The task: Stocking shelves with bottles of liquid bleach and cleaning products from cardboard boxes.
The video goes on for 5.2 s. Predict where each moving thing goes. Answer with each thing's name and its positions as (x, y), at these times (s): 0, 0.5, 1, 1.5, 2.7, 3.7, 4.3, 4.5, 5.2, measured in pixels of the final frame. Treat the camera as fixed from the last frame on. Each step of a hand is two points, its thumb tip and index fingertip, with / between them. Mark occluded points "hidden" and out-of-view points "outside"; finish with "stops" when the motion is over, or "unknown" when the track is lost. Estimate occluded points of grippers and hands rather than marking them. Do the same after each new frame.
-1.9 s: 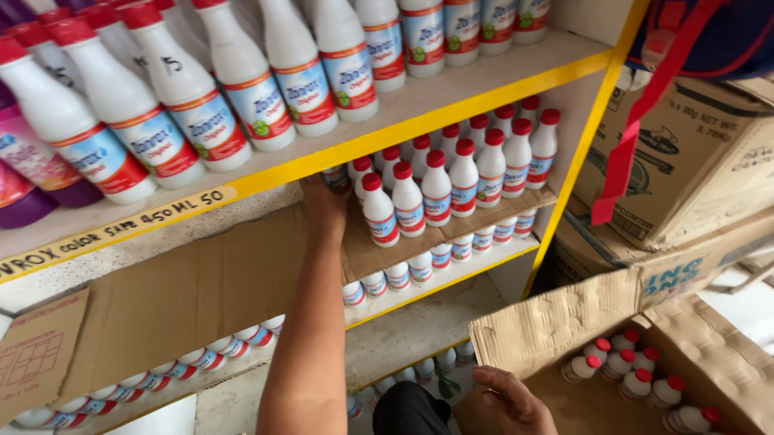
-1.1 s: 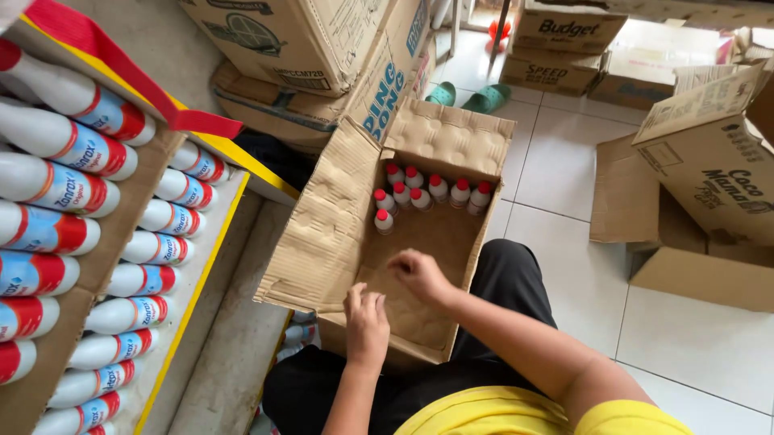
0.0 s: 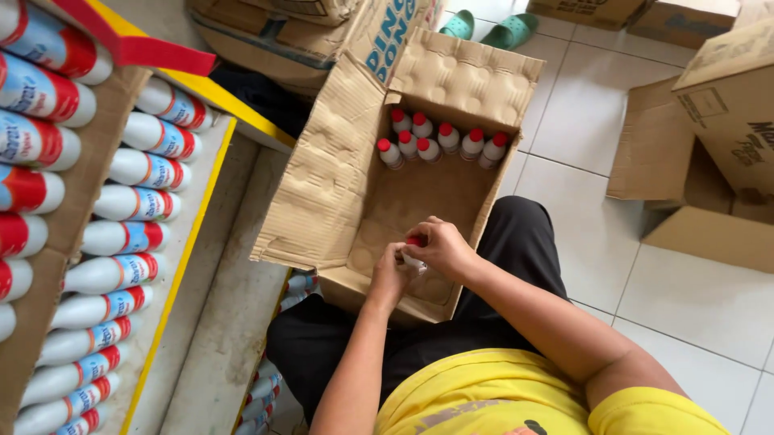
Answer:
white bleach bottle with red cap: (412, 254) (396, 255) (269, 319) outside outside hidden hidden hidden hidden
white bleach bottle with red cap: (493, 150) (493, 150) (493, 150) (493, 150) (493, 150) (493, 150) (482, 170) (480, 171) (445, 248)
left hand: (421, 268)/(401, 240) (387, 266)/(396, 248) (301, 331)/(274, 292) outside outside (427, 247)/(424, 244) (449, 236)/(452, 225) (450, 231)/(453, 226) (451, 259)/(436, 241)
right hand: (405, 249)/(410, 236) (421, 279)/(417, 252) (331, 322)/(316, 306) outside outside (446, 224)/(443, 216) (467, 179)/(471, 161) (466, 186)/(467, 174) (435, 235)/(436, 221)

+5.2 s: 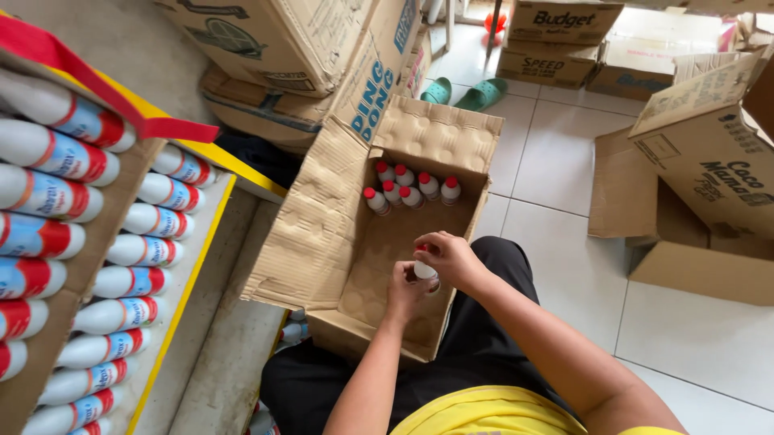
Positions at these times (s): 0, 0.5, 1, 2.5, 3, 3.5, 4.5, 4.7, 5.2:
white bleach bottle with red cap: (424, 266) (351, 303) outside outside outside stops
white bleach bottle with red cap: (410, 196) (410, 196) (410, 196) (410, 196) (410, 196) (410, 196) (390, 281) (377, 297) (334, 336)
left hand: (434, 280)/(420, 265) (359, 318)/(349, 294) outside outside (194, 417)/(174, 422) (364, 307)/(362, 307) (379, 273)/(387, 271) (381, 302)/(369, 287) (330, 365)/(311, 326)
right hand: (417, 256)/(417, 243) (376, 328)/(367, 295) outside/(147, 421) outside (202, 412)/(161, 410) (371, 274)/(370, 267) (389, 282)/(391, 276) (390, 310)/(377, 288) (360, 357)/(351, 320)

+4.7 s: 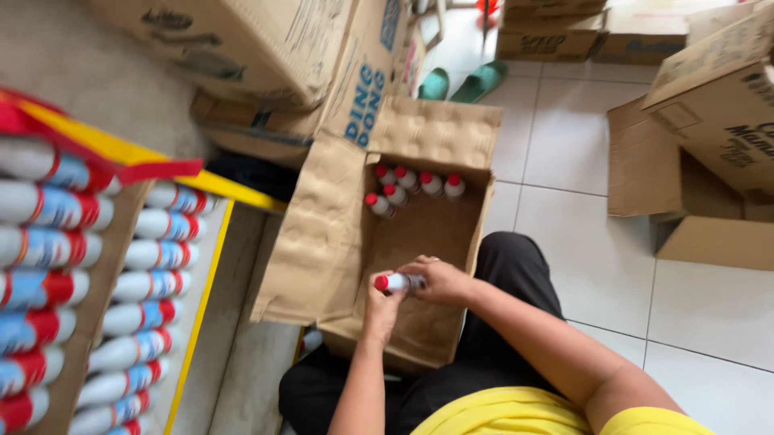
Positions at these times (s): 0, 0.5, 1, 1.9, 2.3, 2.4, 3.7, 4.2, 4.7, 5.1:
white bleach bottle with red cap: (399, 283) (350, 334) (237, 426) outside outside stops
white bleach bottle with red cap: (453, 186) (453, 186) (453, 186) (453, 186) (453, 186) (453, 186) (453, 236) (410, 325) (338, 373) outside
open brown cardboard box: (409, 248) (409, 248) (409, 248) (409, 248) (409, 248) (409, 248) (367, 311) (380, 311) stops
left hand: (404, 288)/(391, 274) (359, 345)/(338, 311) (279, 416)/(255, 396) outside outside outside (332, 360)/(300, 353) (420, 331)/(405, 309) (377, 367)/(358, 344) outside
right hand: (413, 294)/(398, 274) (386, 337)/(375, 303) (307, 398)/(284, 365) outside (306, 415)/(289, 404) (345, 389)/(341, 367) (456, 247)/(453, 236) (425, 311)/(408, 301) (356, 356)/(338, 333) outside

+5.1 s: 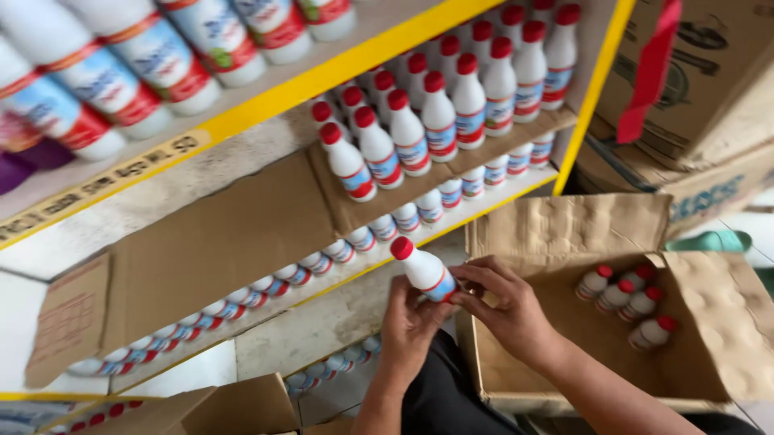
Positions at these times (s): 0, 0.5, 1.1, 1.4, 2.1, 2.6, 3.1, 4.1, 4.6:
white bleach bottle with red cap: (426, 271) (279, 193) (298, 139) (302, 136) hidden hidden hidden hidden (279, 146)
white bleach bottle with red cap: (651, 334) (651, 334) (651, 334) (651, 334) (651, 334) (651, 334) (644, 340) (552, 321) (349, 286)
left hand: (449, 306)/(430, 278) (319, 211)/(301, 197) (314, 153)/(291, 127) (315, 153)/(288, 124) (445, 307)/(443, 301) (521, 370)/(515, 369) (552, 374)/(553, 361) (544, 341)/(529, 304) (381, 298)/(355, 272)
right hand: (453, 302)/(452, 272) (336, 231)/(322, 201) (330, 236)/(319, 194) (332, 237)/(320, 195) (450, 312)/(448, 296) (604, 349)/(602, 316) (602, 349)/(601, 339) (546, 350)/(546, 325) (390, 305)/(391, 271)

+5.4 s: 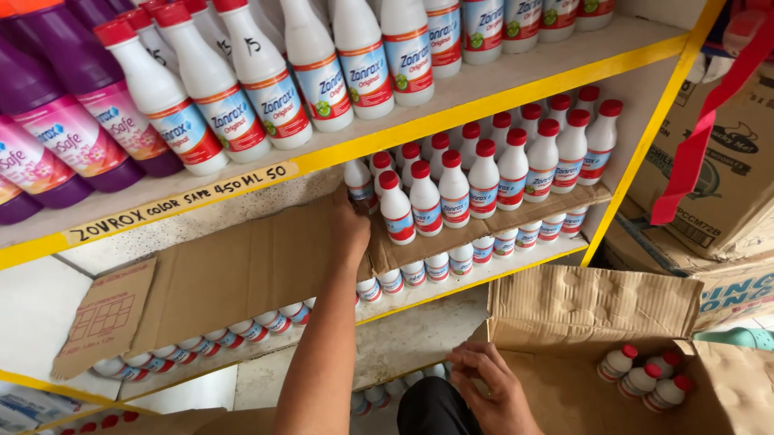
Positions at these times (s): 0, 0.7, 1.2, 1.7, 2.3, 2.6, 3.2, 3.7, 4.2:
white bleach bottle with red cap: (359, 184) (348, 182) (340, 181) (356, 174) stops
white bleach bottle with red cap: (639, 381) (639, 381) (639, 381) (639, 381) (639, 381) (635, 372) (591, 418) (549, 366) (376, 287)
left hand: (361, 205)/(354, 179) (358, 204)/(334, 176) (340, 204)/(327, 180) (369, 247)/(356, 233) (567, 410)/(567, 407) (576, 421)/(577, 408) (577, 433)/(574, 401) (554, 388)/(550, 360) (393, 308)/(371, 281)
right hand: (457, 377)/(449, 357) (501, 390)/(499, 377) (516, 413)/(514, 400) (508, 408)/(507, 395) (596, 399)/(596, 379) (626, 392)/(625, 357) (605, 404)/(613, 396) (563, 418)/(568, 387) (413, 316)/(423, 292)

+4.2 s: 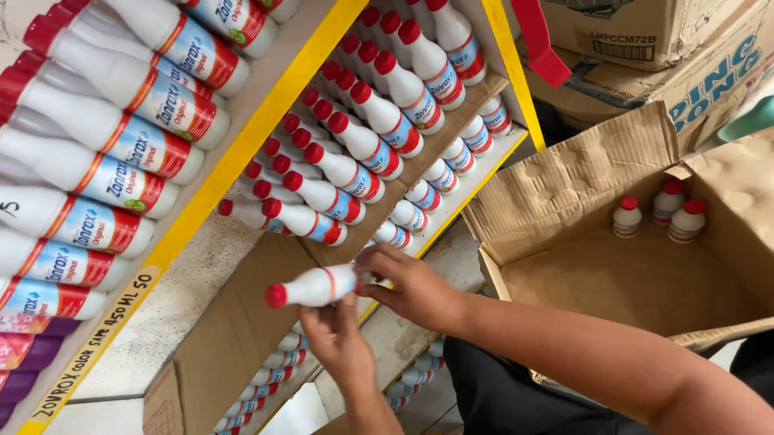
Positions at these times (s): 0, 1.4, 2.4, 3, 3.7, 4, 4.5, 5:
white bleach bottle with red cap: (317, 286) (262, 218) (259, 225) (255, 224) (250, 226) (260, 225) hidden hidden
white bleach bottle with red cap: (687, 221) (687, 221) (687, 221) (687, 221) (687, 221) (687, 221) (687, 221) (654, 223)
left hand: (349, 292)/(321, 278) (305, 231)/(268, 212) (295, 238)/(259, 204) (290, 237)/(244, 206) (286, 238)/(230, 211) (264, 262)/(214, 260) (538, 287)/(538, 277) (588, 282)/(586, 263)
right hand: (361, 293)/(357, 269) (358, 291)/(351, 281) (400, 288)/(393, 279) (413, 287)/(405, 276) (429, 290)/(421, 280) (446, 292)/(441, 281) (558, 252)/(555, 242) (622, 248)/(621, 237)

